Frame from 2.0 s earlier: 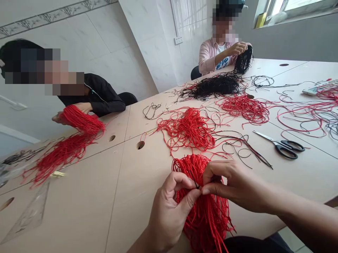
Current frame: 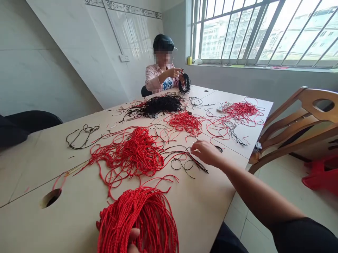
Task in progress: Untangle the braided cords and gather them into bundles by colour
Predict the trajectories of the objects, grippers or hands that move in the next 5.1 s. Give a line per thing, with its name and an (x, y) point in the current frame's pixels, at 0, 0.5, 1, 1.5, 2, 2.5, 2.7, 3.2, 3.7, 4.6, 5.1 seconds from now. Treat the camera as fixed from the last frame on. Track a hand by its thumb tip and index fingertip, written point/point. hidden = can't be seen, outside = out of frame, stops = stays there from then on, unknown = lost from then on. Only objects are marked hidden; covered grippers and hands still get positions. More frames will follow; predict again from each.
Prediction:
black tie cord: hidden hidden (160, 198) (122, 229) outside (123, 251) (123, 251) (121, 252) outside (132, 244) outside

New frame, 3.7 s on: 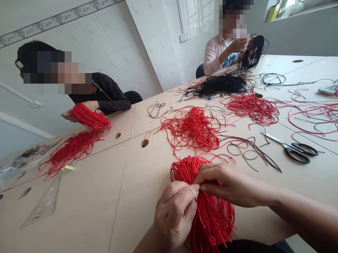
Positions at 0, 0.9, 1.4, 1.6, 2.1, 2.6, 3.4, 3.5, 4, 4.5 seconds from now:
black tie cord: (197, 193) (199, 187) (203, 195) (203, 191) (203, 190) (193, 184) (198, 186) (197, 186) (196, 190) (195, 188)
left hand: (191, 194)/(200, 191) (187, 187)/(190, 191) (193, 186)/(194, 193) (193, 184)/(193, 190) (196, 185)/(190, 186) (195, 185)/(195, 189) (191, 189)/(199, 190) (190, 188)/(200, 186) (192, 191)/(196, 194) (186, 189)/(193, 189)
right hand: (200, 187)/(195, 194) (207, 183)/(217, 187) (207, 194)/(211, 185) (209, 194)/(211, 183) (206, 188)/(215, 192) (198, 175)/(192, 175) (203, 187)/(202, 191) (202, 187)/(202, 191) (200, 188)/(199, 193) (200, 184)/(199, 191)

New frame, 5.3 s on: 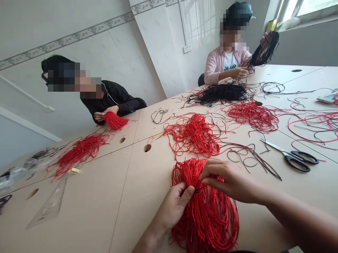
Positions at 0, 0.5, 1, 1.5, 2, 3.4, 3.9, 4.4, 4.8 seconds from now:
bundle of red braided cords: (203, 202) (138, 199) (81, 197) stops
black tie cord: (200, 188) (148, 191) (97, 194) stops
tangled pile of red cords: (195, 134) (195, 134) (195, 134) (196, 136) (186, 169) (187, 179) (187, 177) stops
right hand: (203, 179)/(204, 185) (212, 166)/(214, 174) (207, 209)/(195, 206) (207, 191)/(194, 189) (209, 184)/(207, 188) (209, 146)/(207, 139) (210, 141)/(209, 136) (205, 149)/(203, 144) (212, 139)/(211, 134)

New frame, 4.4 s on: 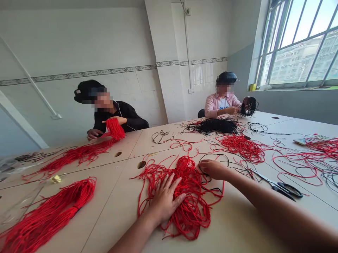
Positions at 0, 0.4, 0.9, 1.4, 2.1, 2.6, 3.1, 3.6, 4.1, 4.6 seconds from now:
handful of red braided cords: hidden hidden hidden (183, 168) (200, 152) (180, 166) (175, 166) (187, 154) (191, 148) (195, 150)
right hand: (199, 172)/(198, 168) (207, 164)/(206, 159) (204, 164)/(204, 160) (185, 167)/(186, 164) (201, 138)/(204, 139) (190, 159)/(182, 156) (189, 175)/(183, 165) (201, 144)/(204, 152) (207, 134)/(218, 141) (213, 133)/(224, 140)

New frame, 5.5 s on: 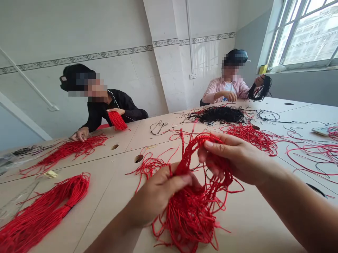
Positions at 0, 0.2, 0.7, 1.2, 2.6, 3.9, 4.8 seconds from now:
handful of red braided cords: (201, 162) (181, 169) (162, 166) (170, 179) (180, 185) (160, 172) (170, 164)
left hand: (193, 176)/(197, 186) (163, 158)/(164, 167) (148, 154)/(149, 161) (159, 155)/(176, 153) (197, 191)/(195, 180) (162, 157)/(163, 146) (191, 180)/(165, 139)
right hand: (201, 144)/(204, 155) (202, 138)/(204, 140) (202, 142)/(201, 134) (200, 142)/(199, 135) (200, 150)/(199, 151) (224, 117)/(226, 123) (190, 152)/(191, 157)

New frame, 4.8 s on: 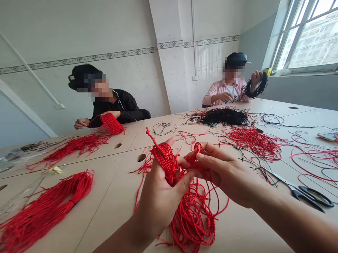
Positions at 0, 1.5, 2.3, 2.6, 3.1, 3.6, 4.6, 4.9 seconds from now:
handful of red braided cords: (174, 163) (174, 178) (185, 174) (186, 177) (190, 175) (195, 173) (217, 160) (248, 137)
single red braided cord: hidden hidden hidden hidden hidden (154, 172) (142, 146) (140, 144)
left hand: (195, 180)/(170, 138) (165, 147)/(174, 144) (174, 156)/(186, 146) (176, 157)/(185, 146) (187, 158)/(194, 149) (180, 159)/(174, 154) (126, 143)/(121, 137) (118, 141)/(108, 136)
right hand: (195, 152)/(196, 157) (209, 133)/(214, 131) (186, 167)/(186, 168) (185, 173)/(185, 174) (185, 183)/(179, 179) (184, 179)/(186, 175) (228, 145)/(230, 145) (275, 115)/(274, 105)

